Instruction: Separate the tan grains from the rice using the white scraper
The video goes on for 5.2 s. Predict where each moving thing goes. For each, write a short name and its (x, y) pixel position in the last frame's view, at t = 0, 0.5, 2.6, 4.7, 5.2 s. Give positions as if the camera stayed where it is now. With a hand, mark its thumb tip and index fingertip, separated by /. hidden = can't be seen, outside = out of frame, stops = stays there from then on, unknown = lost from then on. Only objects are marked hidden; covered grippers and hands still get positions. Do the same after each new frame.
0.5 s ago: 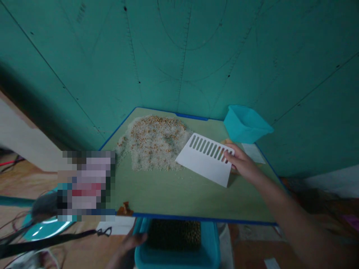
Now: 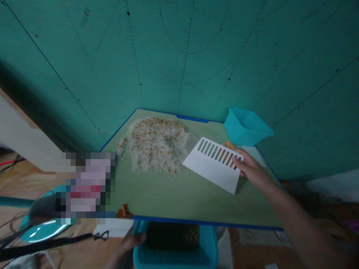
white slotted scraper: (215, 164) (211, 170) (191, 184) (189, 154) (191, 157)
pile of rice and tan grains: (157, 144) (158, 144) (157, 143) (150, 141) (151, 142)
right hand: (231, 157)/(228, 154) (228, 161)/(225, 158) (208, 170)/(204, 170) (207, 148)/(202, 145) (209, 153)/(205, 149)

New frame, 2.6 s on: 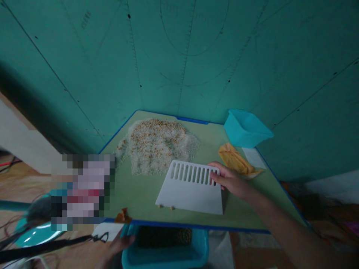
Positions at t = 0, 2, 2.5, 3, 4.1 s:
white slotted scraper: (192, 187) (190, 156) (192, 159) (192, 162) (190, 164)
pile of rice and tan grains: (157, 145) (150, 143) (152, 144) stops
right hand: (208, 173)/(204, 173) (208, 151)/(203, 147) (210, 155)/(206, 151) (210, 157)/(206, 153) (209, 159)/(205, 154)

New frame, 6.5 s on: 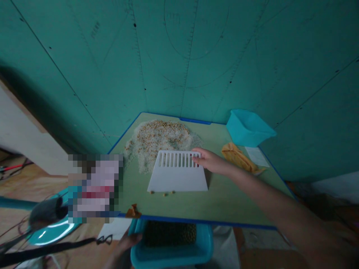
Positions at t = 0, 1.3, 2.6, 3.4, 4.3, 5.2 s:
white slotted scraper: (178, 171) (173, 178) (174, 183) (178, 174) (212, 199) (190, 186)
left hand: (139, 231)/(142, 214) (135, 230)/(137, 218) (137, 233)/(141, 221) (139, 236)/(141, 220) (145, 234)/(152, 218) (141, 236)/(143, 226)
right hand: (191, 160)/(189, 157) (186, 163)/(183, 158) (187, 166)/(182, 161) (192, 161)/(188, 156) (231, 186)/(226, 179) (208, 174)/(205, 169)

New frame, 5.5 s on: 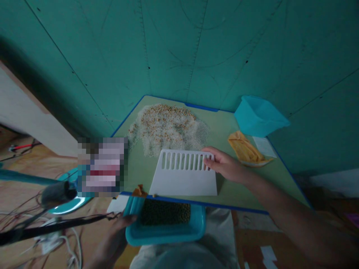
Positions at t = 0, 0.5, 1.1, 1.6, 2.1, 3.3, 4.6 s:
white slotted scraper: (185, 173) (200, 171) (185, 188) (191, 162) (198, 151) (191, 132) (192, 141)
teal tub with dark and tan beans: (165, 221) (168, 220) (171, 222) (170, 216) hidden (182, 225) (183, 225)
left hand: (138, 214)/(143, 199) (141, 211)/(143, 203) (143, 208)/(146, 200) (139, 204)/(135, 196) unknown
right hand: (202, 161)/(198, 157) (226, 179)/(222, 171) (210, 197)/(199, 190) (213, 166)/(199, 161) (219, 147)/(209, 145) (208, 130)/(206, 133) (209, 141)/(207, 142)

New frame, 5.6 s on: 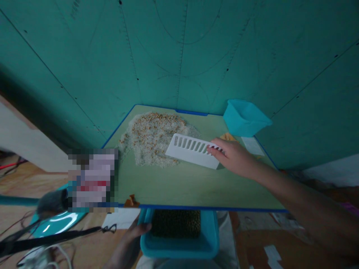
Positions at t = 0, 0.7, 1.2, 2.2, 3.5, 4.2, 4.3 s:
white slotted scraper: (194, 151) (209, 163) (207, 168) (200, 166) (186, 221) (200, 164) (200, 164)
left hand: (149, 223)/(155, 204) (150, 225)/(155, 206) (150, 224)/(155, 205) (149, 224)/(154, 206) (151, 224)/(154, 216) (151, 226)/(154, 207) (152, 225)/(154, 205)
right hand: (209, 150)/(209, 152) (225, 161)/(224, 163) (225, 167)/(223, 170) (219, 166)/(215, 167) (226, 230)/(214, 234) (221, 170)/(218, 169) (222, 170)/(219, 170)

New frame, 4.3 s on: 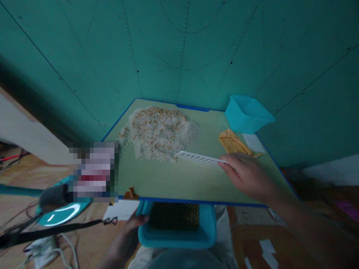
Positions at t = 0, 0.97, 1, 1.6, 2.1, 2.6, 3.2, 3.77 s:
white slotted scraper: (200, 159) (201, 172) (201, 172) (196, 178) (194, 188) (188, 210) (194, 163) (214, 137)
right hand: (221, 165)/(218, 165) (225, 176)/(222, 177) (225, 176)/(222, 178) (224, 181)/(219, 182) (222, 193)/(216, 195) (226, 215)/(216, 220) (210, 157)/(211, 162) (230, 135)/(227, 137)

